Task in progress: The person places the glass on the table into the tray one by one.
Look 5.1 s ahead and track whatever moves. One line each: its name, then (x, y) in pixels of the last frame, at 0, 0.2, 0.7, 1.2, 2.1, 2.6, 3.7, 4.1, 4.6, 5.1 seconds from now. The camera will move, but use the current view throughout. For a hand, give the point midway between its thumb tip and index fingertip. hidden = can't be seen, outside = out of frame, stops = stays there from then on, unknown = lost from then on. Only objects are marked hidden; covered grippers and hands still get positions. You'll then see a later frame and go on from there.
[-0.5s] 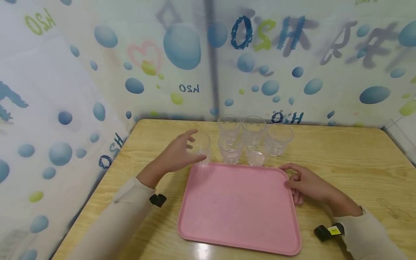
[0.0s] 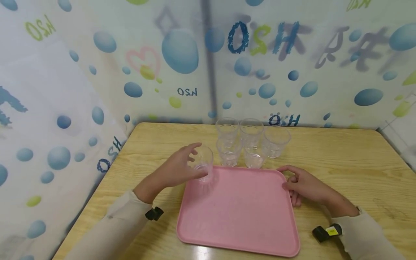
clear plastic glass: (229, 152) (229, 152) (229, 152) (229, 152) (229, 152) (229, 151) (226, 148) (223, 139) (222, 140) (210, 155)
left hand: (202, 157) (202, 160) (203, 163) (204, 164) (218, 145) (223, 145) (223, 144) (221, 135) (219, 139) (206, 153)

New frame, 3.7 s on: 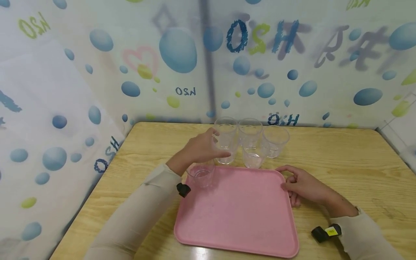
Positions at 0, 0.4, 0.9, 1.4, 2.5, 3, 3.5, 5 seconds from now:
clear plastic glass: (224, 148) (222, 139) (221, 140) (208, 156) (191, 184) (194, 194) (195, 200) (195, 202)
left hand: (221, 144) (219, 136) (217, 139) (204, 154) (187, 184) (191, 194) (191, 201) (178, 156)

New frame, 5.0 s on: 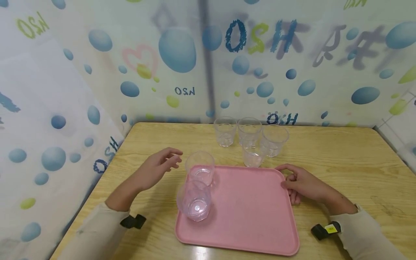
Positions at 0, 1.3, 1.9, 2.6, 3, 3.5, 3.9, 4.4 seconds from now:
clear plastic glass: (226, 131) (226, 131) (226, 132) (225, 133) (222, 135) (222, 136) (225, 145) (230, 156)
left hand: (177, 155) (213, 128) (217, 128) (220, 128) (217, 130) (216, 132) (221, 141) (227, 153)

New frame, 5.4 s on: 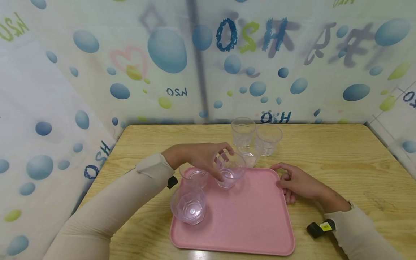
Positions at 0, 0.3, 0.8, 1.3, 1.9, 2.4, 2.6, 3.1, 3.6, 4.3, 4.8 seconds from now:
left hand: (226, 167) (223, 168) (222, 167) (196, 144) (186, 167) (190, 169) (189, 170) (189, 172) (189, 172) (190, 171) (191, 168)
right hand: (268, 176) (268, 176) (268, 176) (268, 176) (268, 177) (268, 177) (268, 176) (279, 145) (270, 133) (265, 137) (270, 141)

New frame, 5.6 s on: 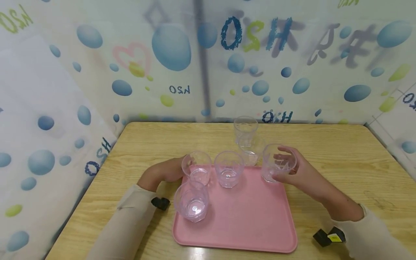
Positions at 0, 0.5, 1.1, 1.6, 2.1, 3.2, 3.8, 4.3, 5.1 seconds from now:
clear plastic glass: (278, 163) (262, 186) (238, 201) (232, 201) stops
right hand: (271, 160) (254, 183) (232, 201) (225, 203) (225, 203) (258, 166) (257, 143) (250, 143) (248, 145)

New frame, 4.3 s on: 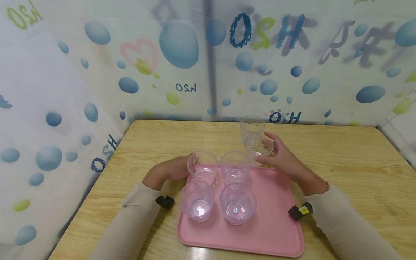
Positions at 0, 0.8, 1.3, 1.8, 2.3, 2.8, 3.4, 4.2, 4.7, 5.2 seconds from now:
clear plastic glass: (259, 152) (259, 151) (268, 150) (270, 161) (271, 171) stops
right hand: (258, 144) (255, 146) (263, 147) (265, 159) (266, 168) (266, 170) (267, 168) (280, 141) (270, 131) (260, 128)

